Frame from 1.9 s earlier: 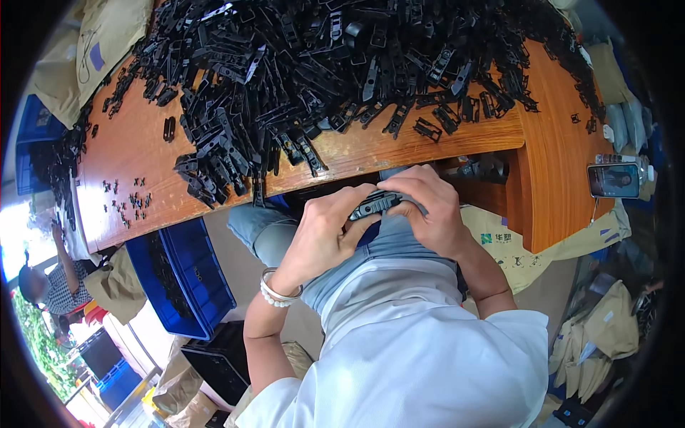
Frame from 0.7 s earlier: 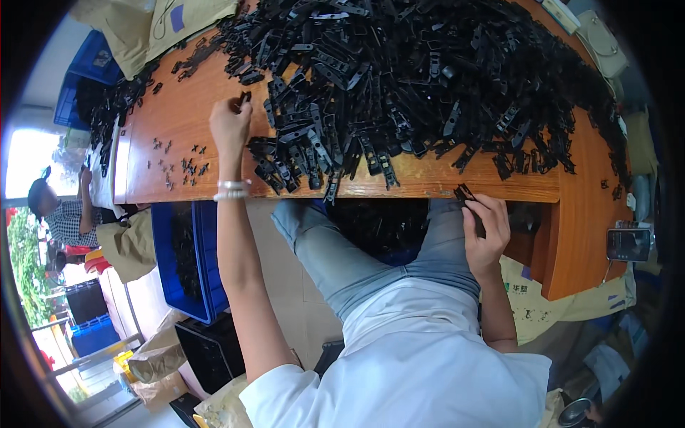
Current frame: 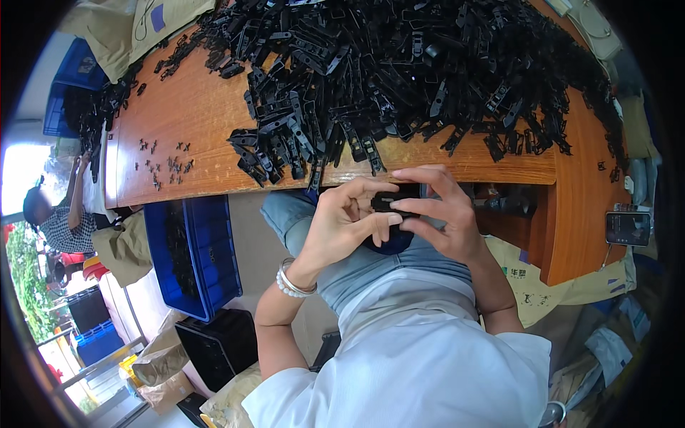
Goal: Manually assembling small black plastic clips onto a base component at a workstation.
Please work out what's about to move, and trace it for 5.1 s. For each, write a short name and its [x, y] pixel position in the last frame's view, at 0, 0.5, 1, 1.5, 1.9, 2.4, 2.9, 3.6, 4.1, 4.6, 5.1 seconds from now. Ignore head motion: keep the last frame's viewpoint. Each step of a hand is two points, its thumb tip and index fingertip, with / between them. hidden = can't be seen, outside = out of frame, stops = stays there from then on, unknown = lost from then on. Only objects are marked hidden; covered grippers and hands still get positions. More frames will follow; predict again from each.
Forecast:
black plastic base assembly: [396, 202] [432, 180] [404, 178] [376, 198] [386, 194] [388, 204] [412, 210] [422, 213] [375, 170] [386, 201] [385, 222]
long black plastic lever: hidden hidden [328, 184] [337, 185] [380, 183] [387, 200] hidden hidden hidden hidden hidden
long black plastic cover plate: hidden hidden hidden hidden hidden hidden hidden hidden [341, 132] [377, 185] [383, 219]
left hand: [395, 217]/[396, 190] [356, 153]/[350, 161] [332, 181]/[325, 177] [316, 196]/[318, 191] [365, 194]/[373, 190] [402, 210]/[399, 207] [237, 58]/[237, 57] [238, 48]/[235, 48] [327, 119]/[345, 120] [377, 215]/[378, 177] [321, 159]/[321, 140]
right hand: [407, 220]/[400, 207] [446, 187]/[439, 185] [414, 190]/[416, 183] [394, 200]/[394, 193] [403, 201]/[404, 198] [409, 211]/[405, 192] [433, 210]/[425, 201] [436, 218]/[432, 207] [402, 171]/[398, 151] [399, 196]/[402, 163] [409, 220]/[398, 204]

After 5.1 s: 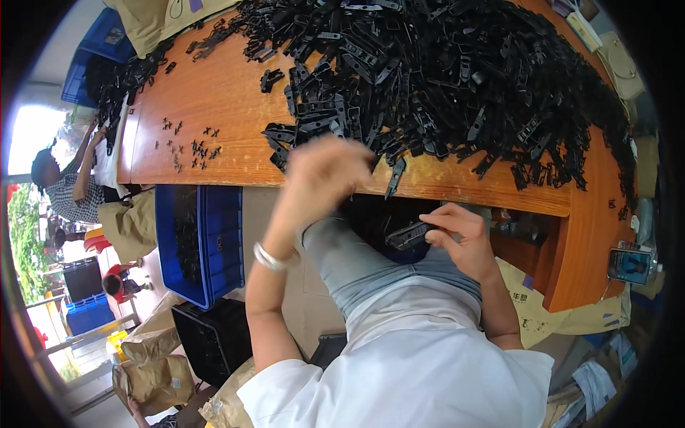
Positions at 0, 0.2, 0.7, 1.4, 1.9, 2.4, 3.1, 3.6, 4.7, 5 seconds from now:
long black slotted plastic plate: [395, 177] [395, 177] [395, 177] [395, 177] [395, 177] [395, 177] [395, 177] [395, 177] [438, 212] [440, 209]
small black plastic clip: [275, 75] [275, 75] [254, 71] [458, 202] [465, 208] [452, 221] [455, 214] [468, 221] [430, 218] [431, 212]
small black plastic frame insert: hidden hidden hidden [504, 175] [528, 216] [479, 220] [461, 217] hidden hidden hidden
left hand: [357, 167]/[358, 147] [256, 80]/[252, 86] [248, 79]/[244, 82] [421, 218]/[424, 188] [434, 199]/[449, 197] [439, 203]/[455, 216] [448, 229]/[454, 197] [430, 222]/[429, 199] [417, 223]/[422, 213] [425, 223]/[430, 214]
right hand: [431, 235]/[423, 219] [431, 237]/[424, 223] [447, 237]/[442, 229] [510, 183]/[513, 183] [518, 190]/[519, 185] [472, 234]/[467, 226] [470, 231]/[472, 223] [467, 242]/[475, 231] [457, 217]/[449, 219] [454, 217]/[452, 218]

